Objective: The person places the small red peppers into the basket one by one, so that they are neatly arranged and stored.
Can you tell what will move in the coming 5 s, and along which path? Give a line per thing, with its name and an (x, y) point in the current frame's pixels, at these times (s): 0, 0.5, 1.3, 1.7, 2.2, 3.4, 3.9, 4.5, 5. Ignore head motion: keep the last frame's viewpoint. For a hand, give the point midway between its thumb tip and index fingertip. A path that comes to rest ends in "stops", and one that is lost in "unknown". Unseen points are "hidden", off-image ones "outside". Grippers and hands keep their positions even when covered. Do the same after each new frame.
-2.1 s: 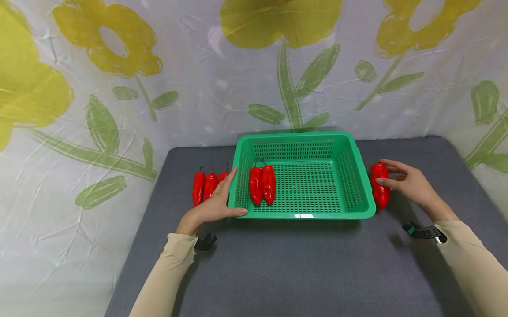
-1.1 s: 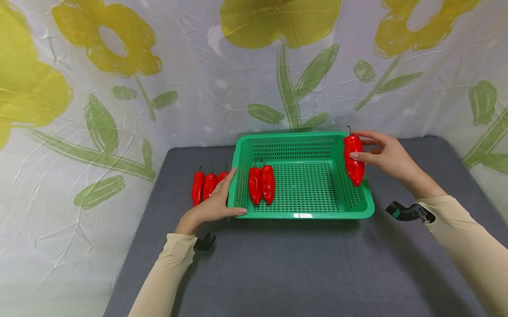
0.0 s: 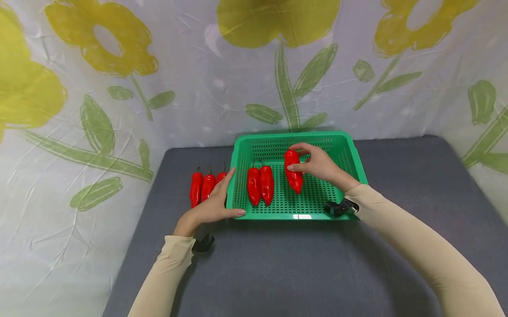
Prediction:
small red pepper: (294, 171) (288, 174) (285, 182) (284, 184) (283, 185) stops
right hand: (284, 158) (278, 164) (276, 171) (275, 173) stops

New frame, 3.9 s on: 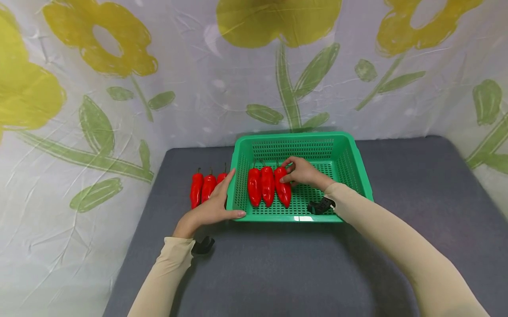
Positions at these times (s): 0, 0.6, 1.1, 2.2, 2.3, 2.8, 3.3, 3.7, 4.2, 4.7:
right hand: (276, 174) (274, 173) (272, 174) (282, 165) (285, 162) (321, 161) (349, 182) (353, 188) stops

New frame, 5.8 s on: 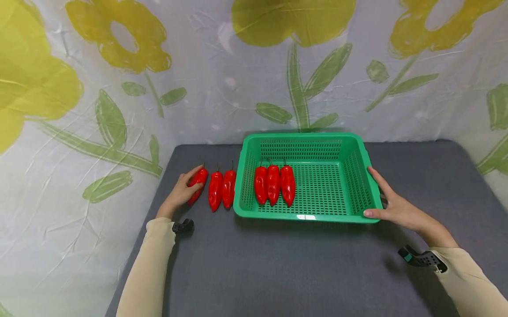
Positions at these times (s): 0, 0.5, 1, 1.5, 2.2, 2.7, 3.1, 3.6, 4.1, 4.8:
small red pepper: (197, 186) (197, 185) (194, 181) (201, 166) (230, 154) (253, 152) (271, 146) (293, 144) (302, 160) (305, 171)
left hand: (198, 174) (197, 175) (193, 169) (199, 156) (227, 143) (252, 141) (270, 134) (291, 131) (302, 148) (306, 160)

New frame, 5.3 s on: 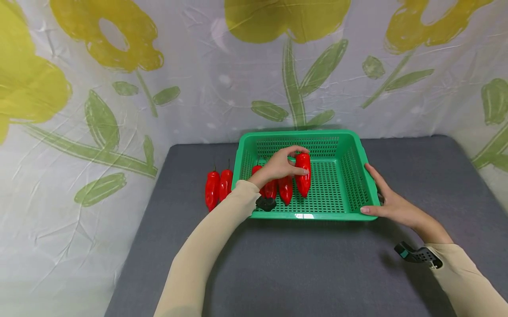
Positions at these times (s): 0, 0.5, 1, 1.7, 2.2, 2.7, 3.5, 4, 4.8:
small red pepper: (303, 173) (303, 176) (302, 178) (303, 180) (307, 181) (306, 181) (303, 186) stops
left hand: (303, 162) (303, 164) (304, 165) (305, 167) (308, 170) (307, 171) (303, 175) stops

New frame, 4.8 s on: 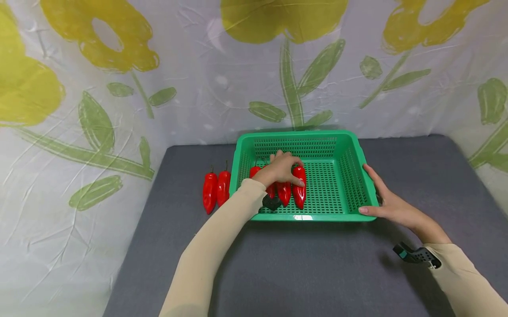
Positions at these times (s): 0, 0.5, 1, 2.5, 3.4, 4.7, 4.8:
left hand: (299, 175) (298, 175) (298, 173) (293, 159) (299, 172) stops

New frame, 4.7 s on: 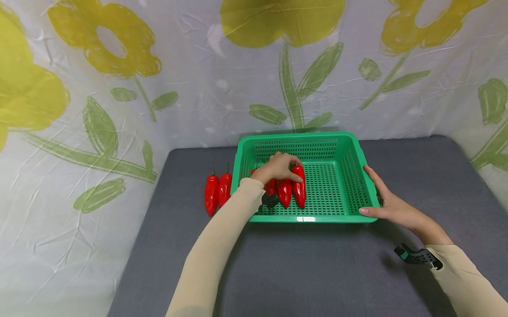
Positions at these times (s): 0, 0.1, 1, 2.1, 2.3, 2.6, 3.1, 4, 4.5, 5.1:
left hand: (298, 172) (298, 172) (302, 173) (298, 173) (300, 175) (298, 175) (295, 173) (272, 148) (207, 161) (207, 181)

